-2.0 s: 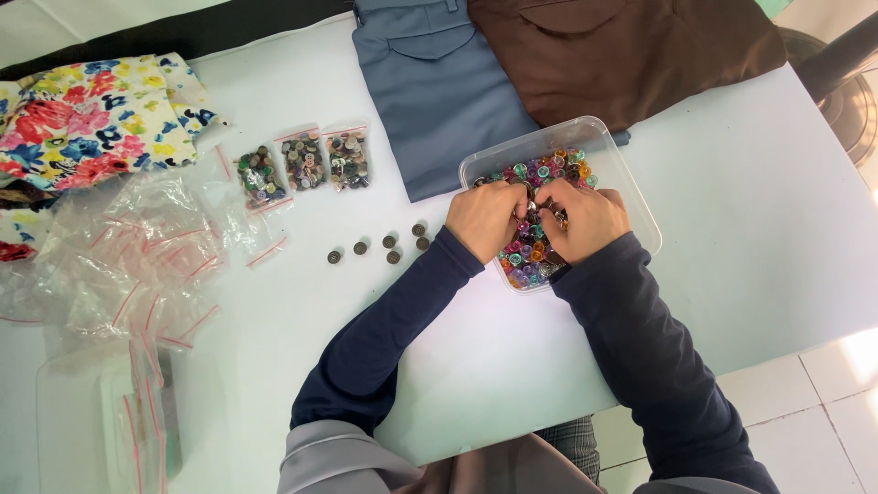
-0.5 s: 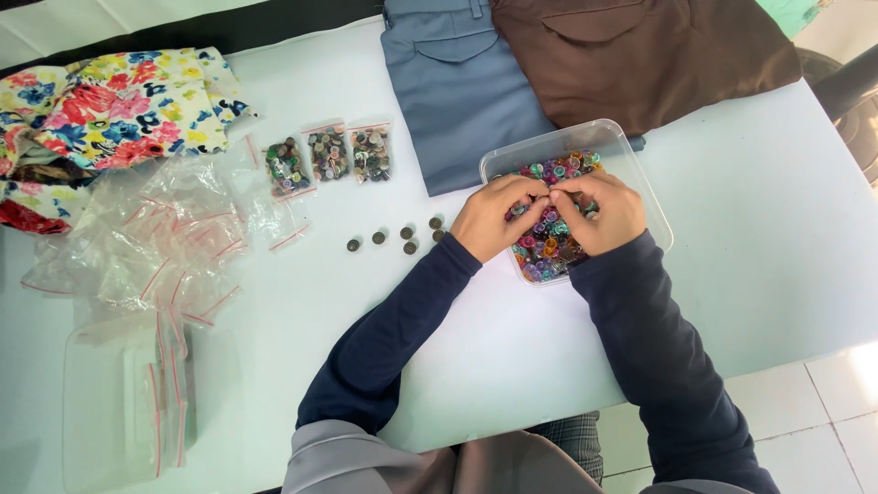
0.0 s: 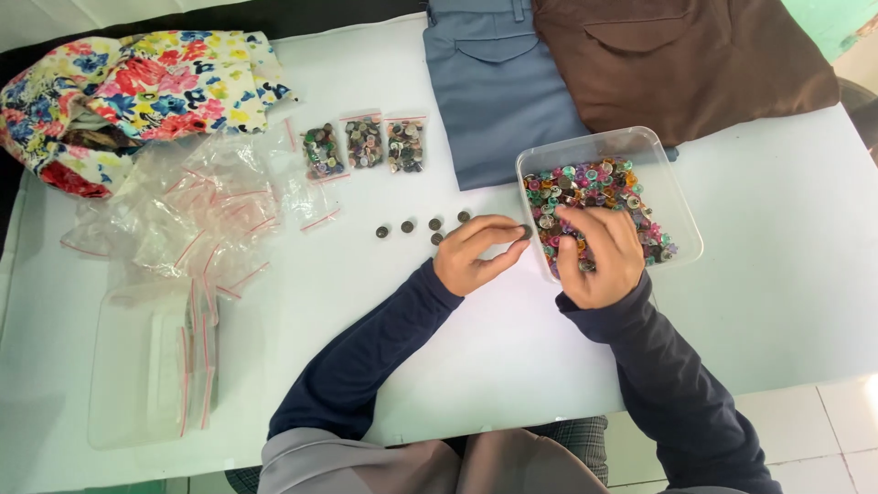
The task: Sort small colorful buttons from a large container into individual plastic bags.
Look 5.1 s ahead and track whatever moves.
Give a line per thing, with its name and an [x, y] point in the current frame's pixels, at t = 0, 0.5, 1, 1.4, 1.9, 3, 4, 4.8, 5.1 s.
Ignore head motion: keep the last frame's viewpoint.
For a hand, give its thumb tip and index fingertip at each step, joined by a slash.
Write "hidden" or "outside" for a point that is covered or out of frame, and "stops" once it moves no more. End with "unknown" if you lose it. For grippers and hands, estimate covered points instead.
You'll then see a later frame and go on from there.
dark round button: [525, 232] [382, 257] [382, 252] [385, 249] [382, 244] hidden [385, 245] stops
dark round button: hidden [440, 287] [410, 246] [412, 239] [408, 239] [416, 242] stops
left hand: [526, 242]/[525, 234] [377, 262]/[374, 258] [381, 259]/[375, 256] [381, 259]/[379, 256] [374, 255]/[377, 251] [391, 263]/[384, 240] [571, 270]/[575, 197] [585, 208]/[593, 182] [576, 197]/[591, 183]
right hand: [569, 236]/[557, 210] [433, 292]/[435, 289] [396, 252]/[404, 252] [411, 242]/[408, 247] [409, 240]/[404, 244] [417, 267]/[412, 261] [578, 259]/[580, 182] [605, 201]/[604, 167] [608, 195]/[601, 169]

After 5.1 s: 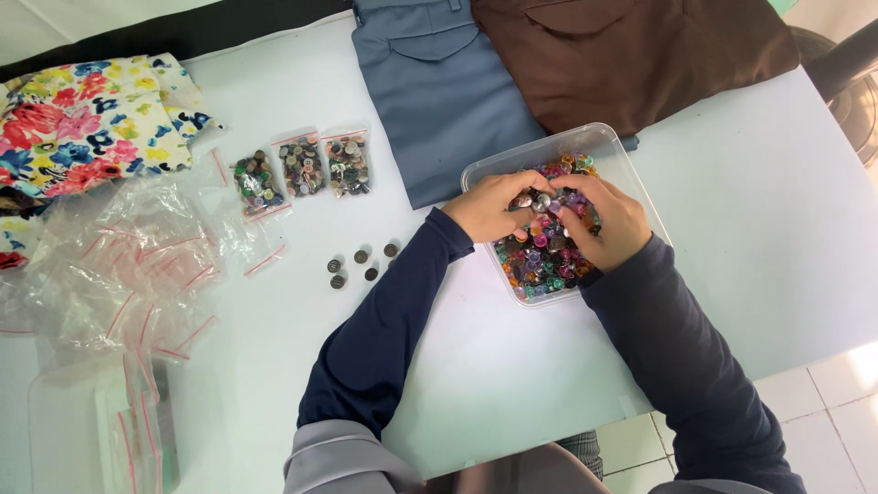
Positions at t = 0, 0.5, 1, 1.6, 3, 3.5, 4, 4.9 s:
small clear zip bag: [251, 242] [251, 242] [251, 242] [251, 242] [251, 242] [251, 242] [251, 242] [226, 243]
dark round button: hidden hidden hidden hidden [311, 315] [294, 290] [300, 291] hidden
left hand: [530, 211]/[545, 192] [532, 253]/[556, 186] [545, 239]/[542, 210] [535, 196]/[543, 179] [321, 317]/[314, 305] [303, 296]/[296, 291] [304, 297]/[299, 289] [253, 306]/[236, 282]
right hand: [564, 206]/[553, 179] [555, 255]/[547, 220] [555, 229]/[550, 218] [565, 208]/[558, 178] [364, 333]/[353, 331] [283, 284]/[282, 281] [297, 281]/[300, 280] [245, 279]/[226, 268]

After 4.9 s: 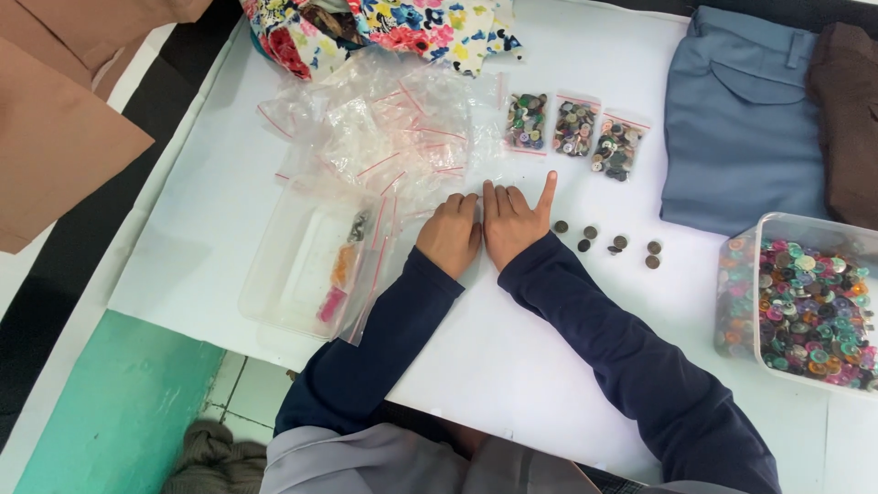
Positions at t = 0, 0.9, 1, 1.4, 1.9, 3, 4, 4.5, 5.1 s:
small clear zip bag: [483, 162] [532, 252] [540, 267] [525, 285] [536, 276] [511, 270] [511, 268] [518, 269] [516, 248]
left hand: [474, 226]/[473, 199] [533, 261]/[515, 264] [540, 272]/[532, 270] [540, 262]/[559, 274] [541, 261]/[564, 261] [526, 241]/[546, 242] [523, 241]/[549, 241] [532, 247]/[551, 246] [505, 216]/[541, 217]
right hand: [493, 201]/[487, 183] [549, 252]/[557, 247] [562, 262]/[563, 263] [562, 279]/[569, 276] [547, 276]/[560, 256] [572, 287]/[577, 258] [579, 247]/[577, 237] [585, 265]/[568, 243] [560, 251]/[555, 246]

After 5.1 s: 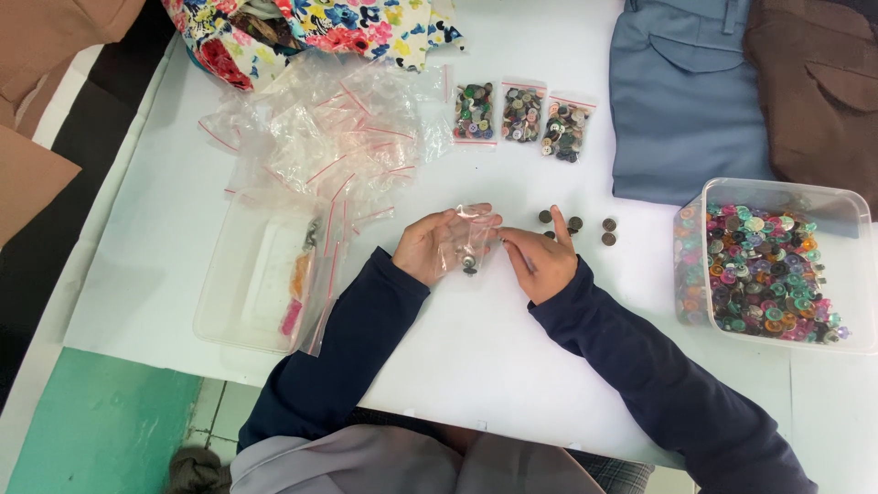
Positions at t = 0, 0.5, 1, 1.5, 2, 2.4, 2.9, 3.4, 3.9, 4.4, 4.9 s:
small clear zip bag: [468, 240] [481, 270] [480, 258] [520, 248] [554, 261] [522, 220] [526, 226] [529, 228] [545, 269] [543, 254] [533, 226]
dark round button: [575, 222] [575, 222] [575, 222] [575, 222] [575, 222] [568, 228] [552, 272] hidden hidden hidden hidden
dark round button: [608, 239] [608, 239] [608, 239] [608, 239] [608, 239] [608, 239] [608, 239] [608, 239] [579, 253] hidden hidden
left hand: [450, 209]/[488, 206] [488, 247]/[508, 239] [477, 228]/[501, 228] [518, 217]/[552, 223] [555, 243]/[578, 246] [512, 182]/[546, 187] [521, 192]/[551, 194] [523, 194]/[555, 196] [560, 266]/[579, 250] [555, 225]/[576, 234] [526, 184]/[560, 200]
right hand: [508, 239]/[502, 234] [516, 252]/[511, 241] [548, 246]/[528, 234] [576, 253]/[569, 253] [601, 263]/[593, 246] [577, 248]/[564, 241] [565, 264]/[556, 262] [550, 269]/[550, 262] [579, 256]/[596, 253] [601, 259]/[589, 244] [599, 242]/[579, 234]

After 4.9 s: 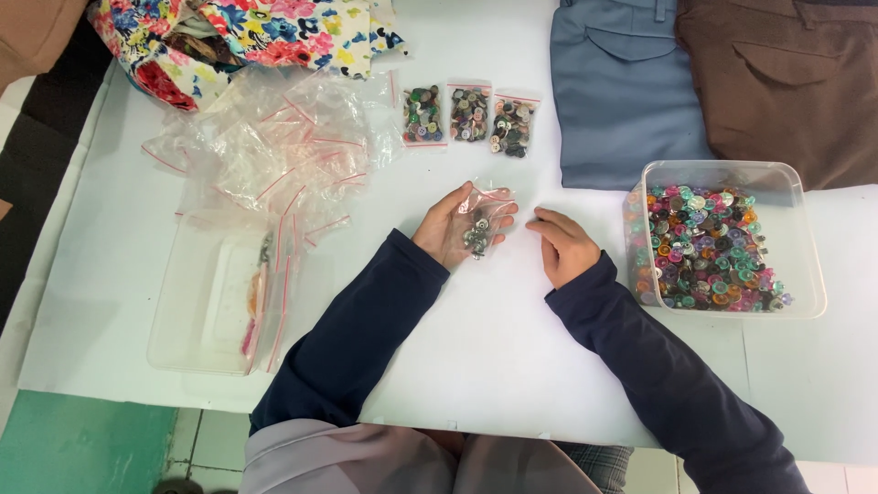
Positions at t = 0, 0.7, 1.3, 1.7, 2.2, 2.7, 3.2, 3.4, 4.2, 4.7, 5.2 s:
small clear zip bag: [481, 221] [497, 255] [511, 239] [531, 222] [528, 221] [522, 219] [524, 221] [525, 225] [539, 220] stops
dark round button: [544, 223] [519, 236] hidden hidden hidden hidden hidden hidden hidden hidden hidden
left hand: [469, 180]/[506, 193] [512, 242]/[531, 230] [493, 219]/[523, 201] [514, 242]/[518, 229] [528, 254]/[523, 238] [523, 244]/[517, 236] [510, 221]/[510, 219] [511, 225]/[513, 221] [527, 261]/[524, 232] [521, 257]/[520, 231] [518, 233]/[518, 229]
right hand: [548, 231]/[528, 224] [528, 242]/[528, 237] [511, 244]/[514, 234] [541, 227]/[541, 230] [531, 233]/[533, 235] [535, 230]/[533, 221] [540, 228]/[534, 223] [538, 230]/[535, 224] [532, 234]/[532, 227] [525, 247]/[528, 229] [540, 231]/[538, 227]

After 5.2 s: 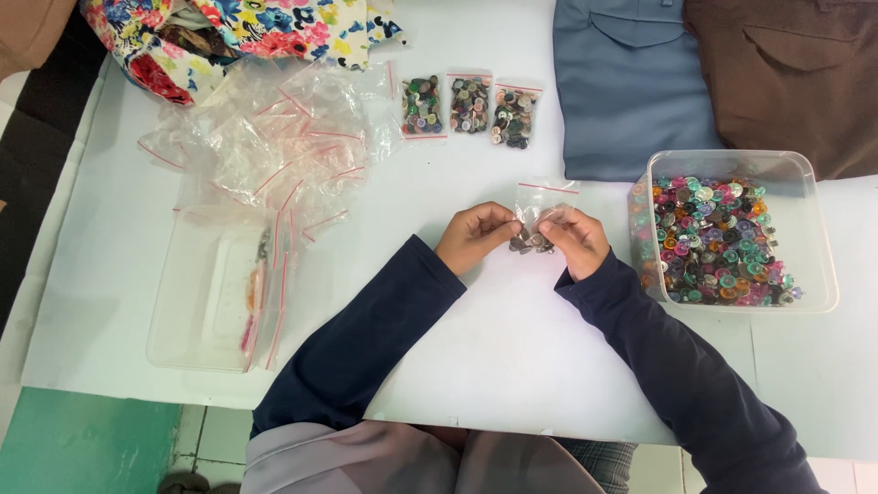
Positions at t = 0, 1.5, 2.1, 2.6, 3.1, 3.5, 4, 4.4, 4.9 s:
small clear zip bag: [540, 217] [540, 234] [518, 250] [518, 251] [517, 253] [513, 258] [505, 260] [378, 303] [126, 270]
left hand: [518, 226]/[518, 222] [524, 242]/[521, 225] [508, 219]/[508, 227] [506, 214]/[504, 227] [513, 222]/[507, 225] [520, 228]/[514, 230] [513, 238]/[508, 236] [388, 328]/[370, 293] [125, 287]/[113, 286]
right hand: [540, 224]/[539, 220] [525, 247]/[532, 217] [542, 219]/[537, 212] [542, 217]/[537, 224] [534, 223]/[532, 227] [526, 232]/[526, 237] [521, 228]/[518, 244] [400, 274]/[389, 281] [119, 250]/[109, 245]

